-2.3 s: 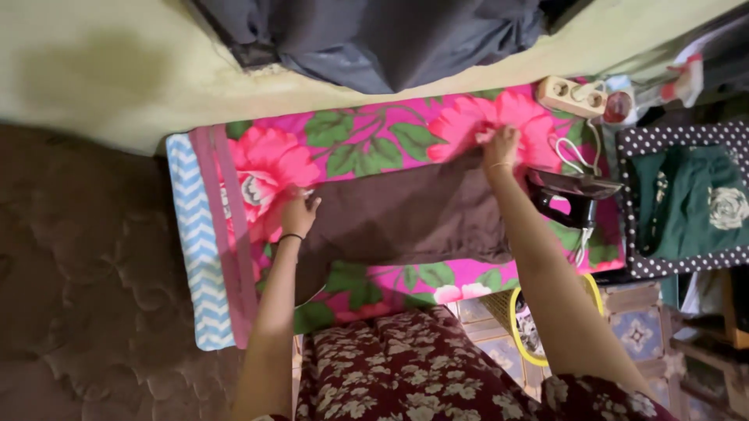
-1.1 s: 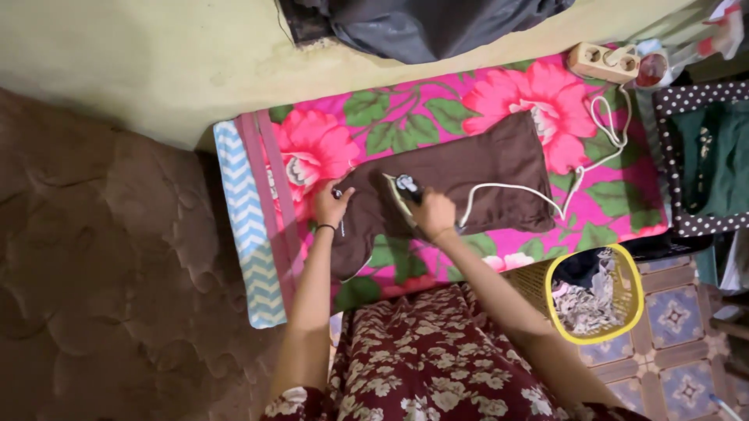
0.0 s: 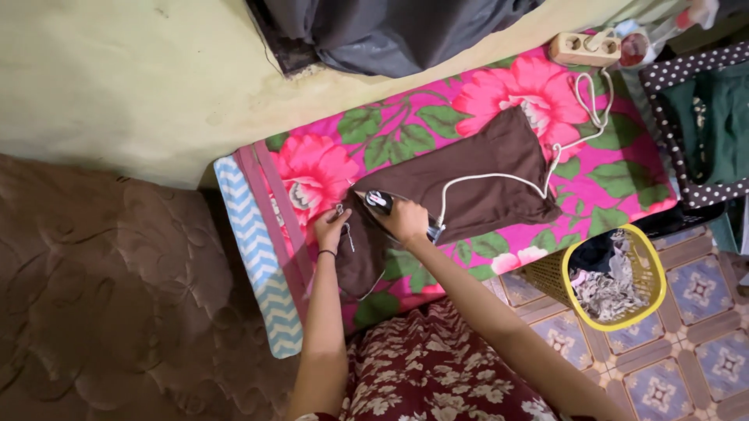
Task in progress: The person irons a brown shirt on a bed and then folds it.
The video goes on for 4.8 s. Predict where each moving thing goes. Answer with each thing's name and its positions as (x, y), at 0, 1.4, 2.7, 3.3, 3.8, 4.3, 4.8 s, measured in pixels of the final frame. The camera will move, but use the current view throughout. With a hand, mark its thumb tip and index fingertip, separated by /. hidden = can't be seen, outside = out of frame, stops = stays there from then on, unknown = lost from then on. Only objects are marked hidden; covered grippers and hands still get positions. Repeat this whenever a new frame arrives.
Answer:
black clothes iron: (392, 213) (482, 177) (476, 188) (470, 196) (509, 152) (519, 146) (541, 163)
left hand: (353, 209)/(341, 209) (373, 211)/(355, 189) (371, 211)/(356, 189) (373, 213)/(356, 191) (374, 202)/(359, 183) stops
right hand: (372, 215)/(394, 210) (473, 171)/(491, 177) (466, 187)/(486, 189) (465, 207)/(475, 203) (492, 155)/(513, 155) (504, 151)/(527, 157) (525, 165)/(544, 171)

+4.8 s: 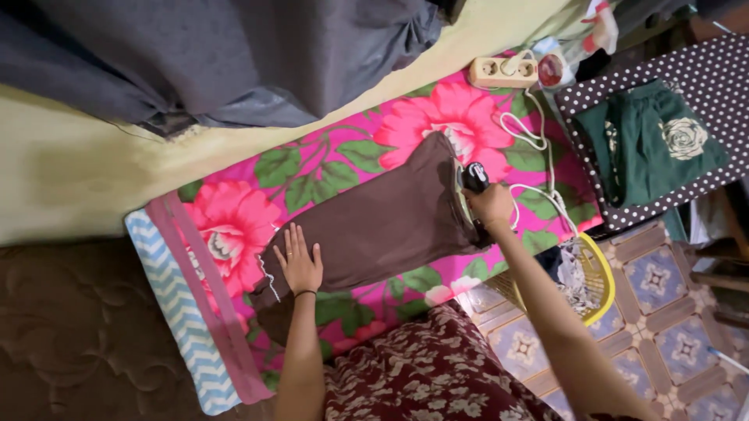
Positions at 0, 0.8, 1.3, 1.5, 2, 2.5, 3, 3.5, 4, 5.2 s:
brown shirt: (374, 225) (374, 225) (374, 225) (383, 225) (383, 215) (373, 222) (376, 221) (376, 223) (373, 224) (411, 198)
black clothes iron: (474, 195) (546, 169) stops
left hand: (317, 245)/(299, 226) (316, 246)/(297, 227) (323, 284)/(315, 267) (340, 301)/(335, 278) (291, 286)/(295, 275) (272, 272)/(267, 264) (268, 283)/(262, 278) (273, 271)/(260, 258) (335, 284)/(329, 265) (370, 241)/(385, 215)
right hand: (463, 194)/(484, 197) (532, 172)/(544, 173) (485, 234)/(491, 219) (472, 248)/(467, 230) (488, 195)/(490, 186) (478, 188)/(481, 188) (474, 195)/(477, 193) (478, 196)/(490, 184) (461, 200)/(451, 190) (429, 200)/(423, 195)

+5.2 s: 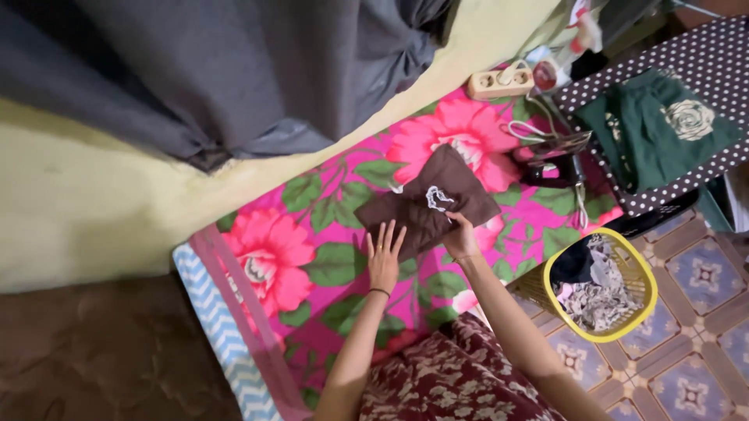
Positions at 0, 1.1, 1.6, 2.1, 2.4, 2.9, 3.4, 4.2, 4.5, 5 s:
brown shirt: (427, 207) (433, 207) (437, 250) (436, 235) (435, 235) (427, 239) (425, 241) (462, 298) (574, 333) (687, 325)
left hand: (393, 254)/(404, 227) (368, 234)/(380, 221) (408, 301)/(406, 299) (414, 226)/(413, 235) (412, 229)/(403, 227) (434, 248)/(432, 225) (408, 249)/(384, 237) (441, 295)/(421, 275) (547, 319)/(540, 287) (637, 307)/(634, 283)
right hand: (446, 208)/(440, 205) (421, 251)/(409, 234) (463, 294)/(447, 278) (471, 239)/(469, 247) (472, 235)/(482, 228) (444, 238)/(456, 219) (444, 241)/(462, 240) (497, 301)/(510, 297) (624, 347)/(621, 338) outside

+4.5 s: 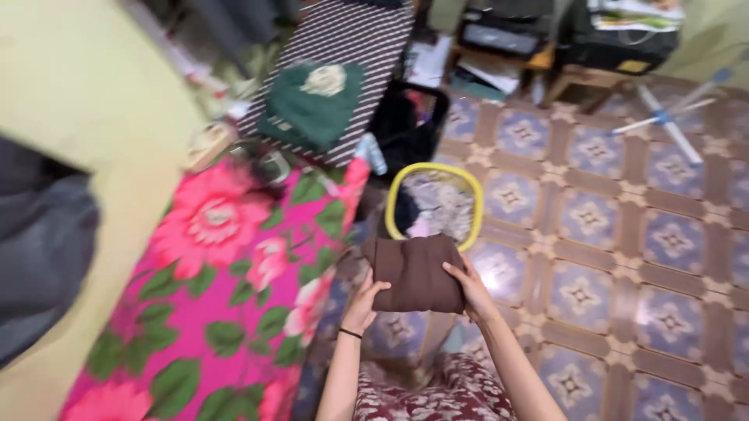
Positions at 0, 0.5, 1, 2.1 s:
brown shirt: (417, 275) (487, 190) (476, 109) (369, 6)
left hand: (393, 282)/(379, 258) (454, 206)/(444, 188) (449, 127)/(429, 117) (373, 32)/(345, 41)
right hand: (439, 260)/(448, 247) (533, 170)/(534, 159) (509, 82)/(507, 78) outside

